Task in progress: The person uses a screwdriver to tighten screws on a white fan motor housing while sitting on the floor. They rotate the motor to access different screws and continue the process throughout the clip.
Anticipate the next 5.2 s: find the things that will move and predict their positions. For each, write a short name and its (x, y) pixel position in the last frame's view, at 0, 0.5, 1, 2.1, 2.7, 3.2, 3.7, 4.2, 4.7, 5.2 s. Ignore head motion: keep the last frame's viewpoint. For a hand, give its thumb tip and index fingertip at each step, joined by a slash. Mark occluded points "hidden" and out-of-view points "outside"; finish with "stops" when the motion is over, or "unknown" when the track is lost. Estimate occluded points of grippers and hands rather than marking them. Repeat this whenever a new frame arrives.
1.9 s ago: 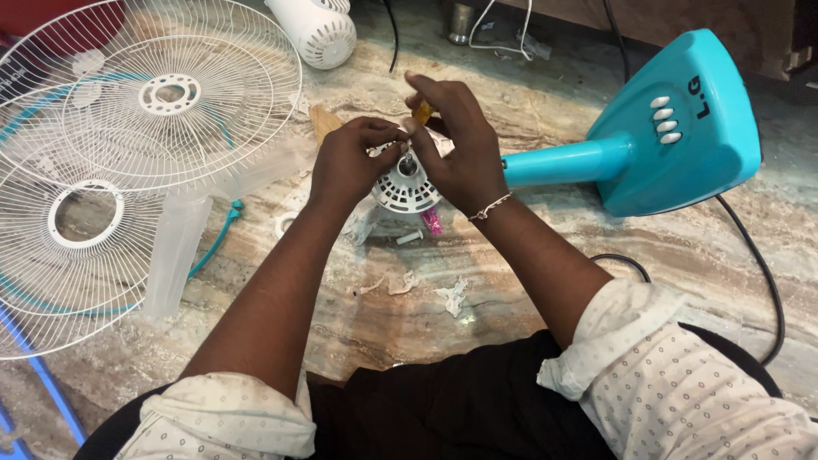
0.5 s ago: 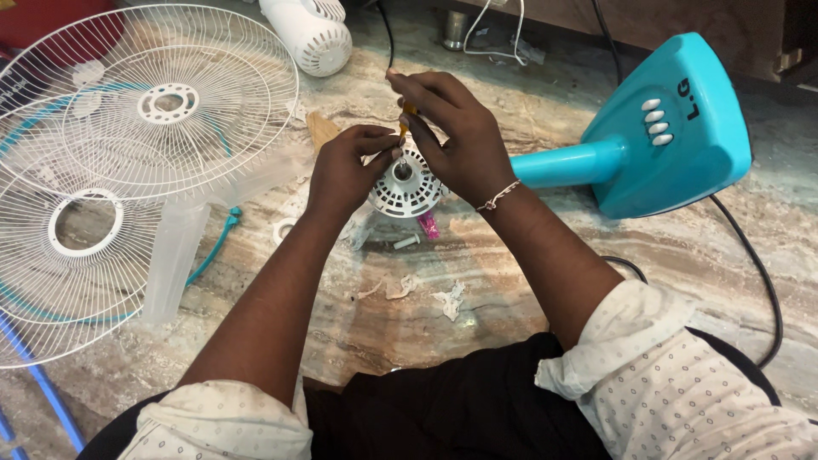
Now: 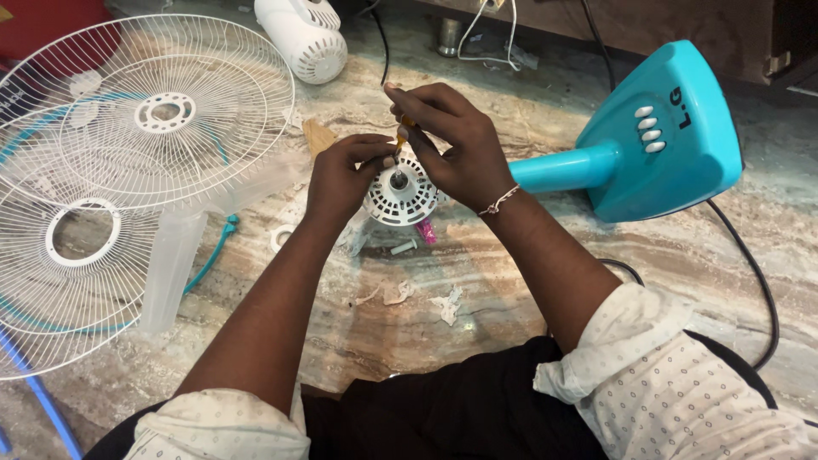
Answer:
yellow-handled screwdriver: (403, 132) (399, 141) (399, 144) (392, 135) hidden hidden (431, 144) hidden hidden hidden
right hand: (404, 133)/(383, 88) (401, 141)/(377, 97) (400, 143)/(373, 104) (391, 149)/(370, 113) (401, 173)/(403, 162) (403, 170)/(402, 160) (403, 163)/(407, 159) (394, 164)/(409, 161) (395, 168)/(414, 165) (401, 157)/(409, 151)

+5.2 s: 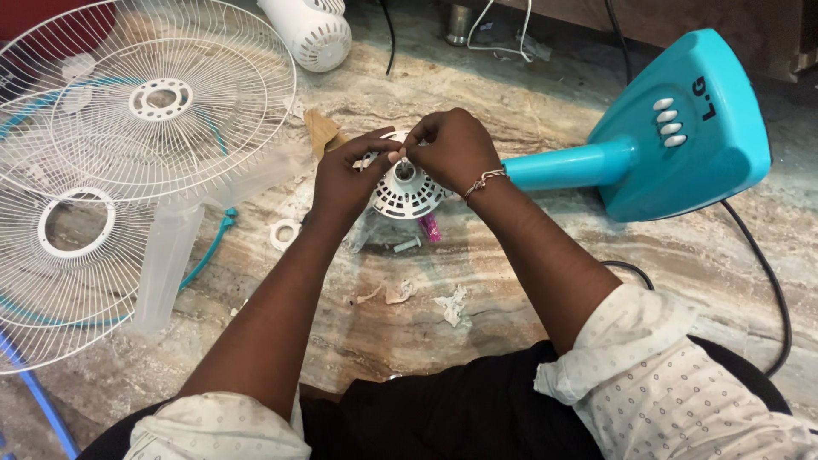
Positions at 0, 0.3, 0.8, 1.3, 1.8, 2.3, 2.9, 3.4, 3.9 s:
yellow-handled screwdriver: hidden hidden hidden (422, 98) (409, 112) (412, 114) (402, 121) (405, 120) (397, 115)
right hand: (404, 154)/(412, 148) (407, 154)/(413, 150) (410, 151)/(420, 121) (413, 89)/(419, 55) (399, 108)/(403, 81) (394, 119)/(409, 90) (391, 136)/(381, 84) (388, 135)/(381, 94) (388, 125)/(376, 82)

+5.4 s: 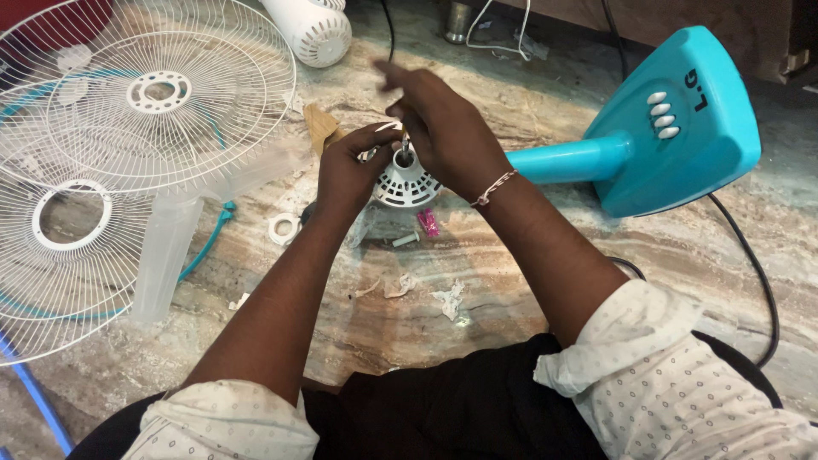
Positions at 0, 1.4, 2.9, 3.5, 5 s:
yellow-handled screwdriver: (406, 128) (416, 110) (391, 100) (391, 94) (393, 112)
left hand: (395, 150)/(398, 134) (394, 148)/(398, 134) (388, 144)/(384, 116) (392, 148)/(395, 131) (378, 146)/(390, 132)
right hand: (397, 112)/(375, 61) (396, 104)/(390, 49) (387, 117)/(372, 58) (392, 108)/(384, 65) (392, 124)/(370, 87)

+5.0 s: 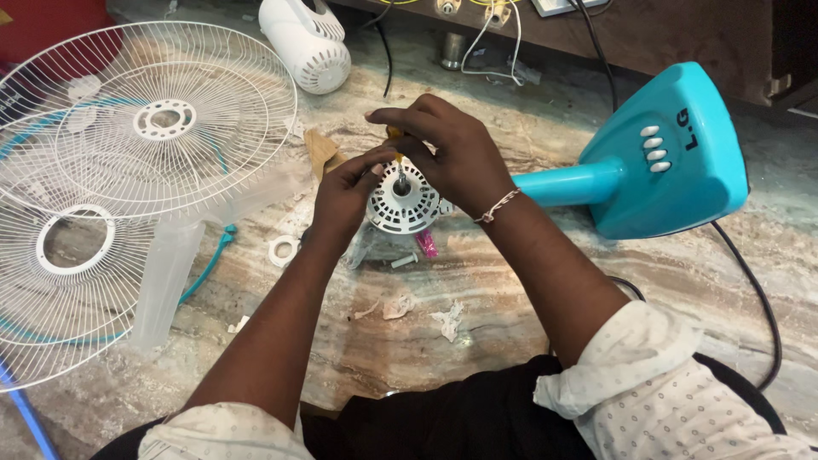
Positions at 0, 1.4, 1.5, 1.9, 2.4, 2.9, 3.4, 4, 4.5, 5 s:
teal table fan with white motor housing: (576, 184) (581, 172) (594, 170) (614, 181) (611, 182) (608, 179) stops
yellow-handled screwdriver: (396, 139) (439, 145) (465, 110) (501, 95) (464, 147) (461, 144) (462, 143) (458, 147) (458, 146) hidden
black round knob: (307, 239) (307, 239) (307, 239) (307, 239) (327, 236) (327, 233) (319, 178) (296, 235) (298, 232) (302, 227)
small white plastic pin: (404, 261) (404, 261) (404, 261) (392, 250) (336, 222) (382, 194) stops
left hand: (381, 168)/(392, 155) (363, 210)/(365, 198) (375, 221)/(372, 207) (386, 252)/(394, 235) (327, 254)/(321, 208) (320, 210)/(315, 197) (322, 166)/(314, 176) (312, 218)/(282, 244) (328, 235)/(301, 205) (488, 364)/(508, 363)
right hand: (395, 150)/(374, 116) (418, 142)/(427, 139) (443, 113)/(449, 109) (477, 91)/(479, 94) (440, 153)/(446, 147) stops

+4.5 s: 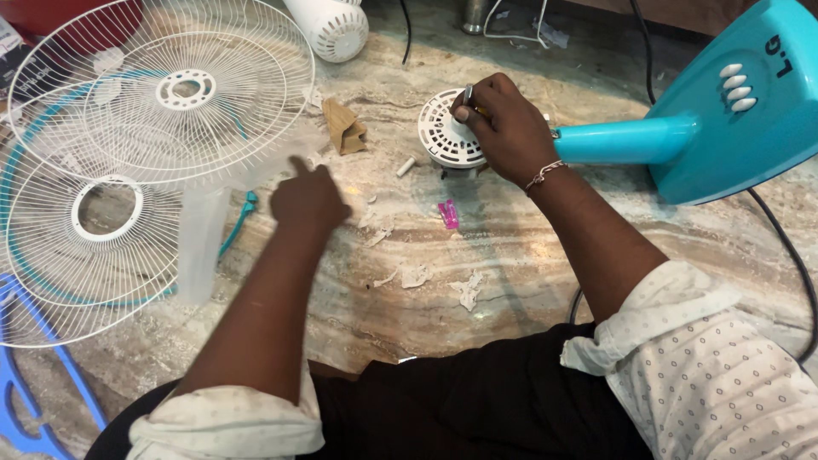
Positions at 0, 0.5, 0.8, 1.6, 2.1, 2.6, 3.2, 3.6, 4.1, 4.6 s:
teal table fan with white motor housing: (640, 141) (635, 138) (636, 135) (604, 131) (561, 150) (549, 133) (478, 75) (437, 57) stops
yellow-handled screwdriver: (478, 111) hidden hidden hidden (415, 156) (442, 152) (470, 149) (432, 162) hidden hidden
left hand: (343, 208)/(316, 179) (506, 336)/(525, 336) (537, 332)/(556, 332) (422, 213)/(388, 122) (405, 194)/(393, 143) (413, 177)/(381, 144) (380, 181)/(346, 161) (371, 174)/(322, 167) (377, 165)/(321, 164) (393, 170)/(336, 173)
right hand: (458, 112)/(461, 109) (455, 115)/(466, 110) (452, 115)/(460, 110) (432, 137)/(433, 126) (393, 180)/(393, 150) (483, 153)/(493, 177) (443, 135)/(485, 93) (411, 165)/(430, 114) (426, 205)/(422, 195) (445, 192)/(448, 189)

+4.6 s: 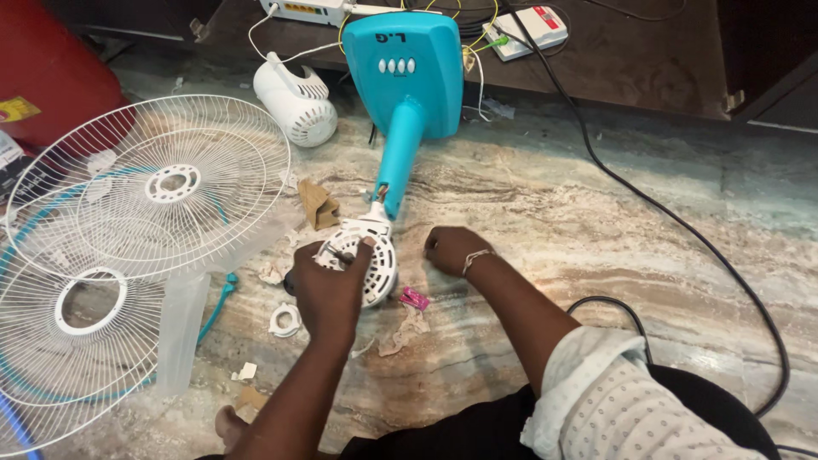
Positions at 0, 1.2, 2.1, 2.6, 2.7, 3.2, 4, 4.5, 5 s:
teal table fan with white motor housing: (401, 144) (422, 178) (408, 175) (439, 195) (434, 206) (434, 207) (428, 195) stops
yellow-handled screwdriver: hidden (548, 267) (478, 243) (487, 287) (486, 286) (487, 290) (483, 289) (486, 292) (491, 289)
left hand: (372, 245)/(319, 249) (463, 289)/(410, 273) (440, 258)/(386, 234) (471, 323)/(426, 263) (439, 324)/(411, 290) (491, 428)/(484, 426) (344, 436)/(329, 442) (409, 445)/(399, 447) (350, 326)/(335, 336)
right hand: (427, 254)/(430, 250) (545, 274)/(538, 257) (446, 257)/(450, 223) (449, 300)/(449, 288) (451, 301)/(453, 294) (454, 303)/(452, 297) (452, 300)/(448, 295) (455, 304)/(449, 299) (460, 299)/(455, 295)

